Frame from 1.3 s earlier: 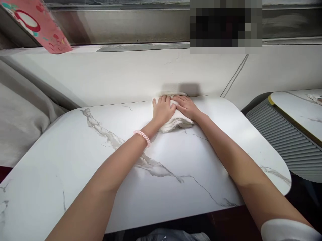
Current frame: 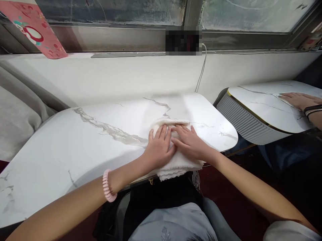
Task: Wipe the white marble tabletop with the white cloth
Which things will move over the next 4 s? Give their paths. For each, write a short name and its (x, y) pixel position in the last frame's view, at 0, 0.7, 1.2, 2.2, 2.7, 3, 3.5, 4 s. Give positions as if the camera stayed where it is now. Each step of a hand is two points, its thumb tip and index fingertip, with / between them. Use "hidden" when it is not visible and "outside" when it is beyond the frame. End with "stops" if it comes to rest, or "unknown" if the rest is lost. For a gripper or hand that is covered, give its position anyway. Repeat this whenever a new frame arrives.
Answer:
white cloth: (175, 149) (177, 109) (179, 103) (206, 124) (195, 102) (199, 104) (221, 132) (215, 134)
left hand: (176, 142)/(171, 128) (179, 103)/(175, 97) (181, 97)/(177, 92) (207, 120)/(199, 110) (197, 99)/(192, 93) (202, 101)/(196, 95) unknown
right hand: (172, 138)/(169, 128) (176, 98)/(173, 96) (178, 94)/(176, 92) (202, 116)/(196, 109) (194, 97)/(190, 93) (198, 99)/(194, 94) (223, 123)/(215, 115) (213, 127)/(207, 118)

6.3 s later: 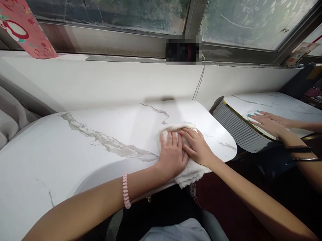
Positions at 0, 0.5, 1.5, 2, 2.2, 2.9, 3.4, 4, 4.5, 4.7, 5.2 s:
white cloth: (184, 154) (160, 125) (138, 130) (118, 185) (109, 179) (106, 121) (104, 121) (97, 156) (42, 220) (25, 217) (37, 154)
left hand: (186, 150)/(179, 134) (158, 116)/(160, 113) (136, 123)/(138, 117) (114, 175)/(115, 158) (106, 168)/(110, 153) (102, 114)/(107, 110) (101, 115)/(106, 110) (92, 149)/(98, 137) (38, 208)/(55, 177) (21, 203)/(41, 174) (39, 142)/(52, 131)
right hand: (182, 143)/(176, 133) (161, 113)/(156, 113) (141, 122)/(136, 117) (119, 169)/(110, 158) (112, 163)/(104, 152) (106, 113)/(103, 110) (106, 113)/(102, 110) (96, 149)/(94, 139) (37, 213)/(23, 191) (15, 215)/(5, 189) (31, 150)/(30, 134)

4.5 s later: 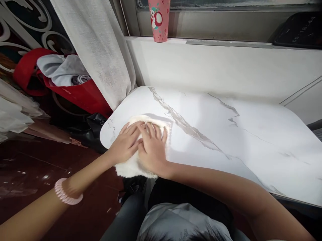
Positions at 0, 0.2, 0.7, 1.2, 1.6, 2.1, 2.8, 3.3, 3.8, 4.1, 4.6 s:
white cloth: (142, 146) (135, 139) (138, 108) (141, 97) (135, 113) (144, 143) (170, 106) (172, 96) (179, 111) (186, 136) (200, 153)
left hand: (142, 138)/(148, 125) (135, 131)/(142, 120) (141, 100)/(145, 96) (141, 92)/(145, 89) (135, 104)/(141, 99) (141, 132)/(148, 119) (171, 100)/(172, 97) (173, 89)/(174, 88) (177, 103)/(178, 99) (187, 128)/(187, 119) (203, 146)/(200, 132)
right hand: (143, 141)/(139, 125) (134, 136)/(132, 120) (138, 104)/(138, 94) (140, 92)/(140, 85) (133, 107)/(135, 98) (142, 140)/(142, 123) (172, 103)/(170, 93) (174, 91)/(172, 83) (180, 107)/(178, 97) (192, 135)/(187, 120) (205, 152)/(198, 134)

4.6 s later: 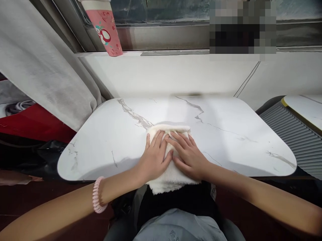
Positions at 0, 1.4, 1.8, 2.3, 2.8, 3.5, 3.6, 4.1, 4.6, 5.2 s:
white cloth: (170, 158) (192, 117) (201, 146) (207, 156) (210, 127) (212, 106) (213, 107) (225, 128) (251, 162) (241, 118)
left hand: (171, 150)/(169, 136) (192, 112)/(190, 105) (203, 139)/(198, 126) (210, 149)/(203, 133) (214, 121)/(207, 111) (216, 99)/(212, 95) (217, 100)/(212, 96) (234, 124)/(224, 113) (260, 161)/(248, 138) (248, 114)/(238, 105)
right hand: (174, 155)/(165, 139) (194, 115)/(190, 106) (205, 143)/(198, 128) (216, 141)/(206, 130) (210, 116)/(204, 109) (215, 97)/(209, 95) (215, 97)/(209, 95) (230, 118)/(222, 112) (257, 151)/(245, 137) (243, 109)/(235, 104)

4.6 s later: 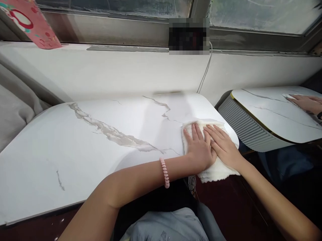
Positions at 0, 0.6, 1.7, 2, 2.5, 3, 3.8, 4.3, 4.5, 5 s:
white cloth: (208, 151) (202, 112) (210, 126) (202, 134) (185, 122) (174, 105) (167, 112) (152, 147) (145, 151) (136, 124)
left hand: (214, 148)/(205, 130) (206, 108)/(199, 101) (214, 122)/(207, 112) (207, 130)/(199, 117) (189, 116)/(183, 107) (175, 98)/(173, 93) (168, 108)/(166, 102) (154, 141)/(152, 127) (146, 146)/(145, 132) (136, 119)/(137, 110)
right hand: (211, 140)/(203, 129) (202, 104)/(196, 100) (212, 118)/(206, 111) (204, 125)/(198, 117) (186, 113)/(181, 108) (175, 96)/(170, 94) (169, 105)/(165, 102) (154, 137)/(151, 127) (146, 142)/(143, 131) (136, 115)/(136, 111)

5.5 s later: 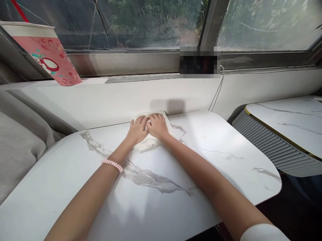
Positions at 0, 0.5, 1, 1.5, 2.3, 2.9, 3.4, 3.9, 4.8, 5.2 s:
white cloth: (149, 131) (150, 133) (145, 162) (124, 219) (116, 140) (111, 162) outside (35, 217) (74, 148) (74, 154)
left hand: (148, 126)/(149, 119) (149, 128)/(150, 120) (143, 159)/(143, 144) (119, 208)/(122, 179) (112, 135)/(115, 125) (105, 163)/(108, 146) outside/(42, 226) (32, 200)/(46, 174) (73, 139)/(79, 131) (69, 146)/(78, 138)
right hand: (149, 122)/(147, 121) (150, 124)/(148, 122) (144, 154)/(143, 145) (115, 207)/(121, 176) (111, 131)/(113, 126) (101, 158)/(107, 145) outside (27, 206)/(16, 197) (69, 139)/(67, 137) (70, 147)/(66, 146)

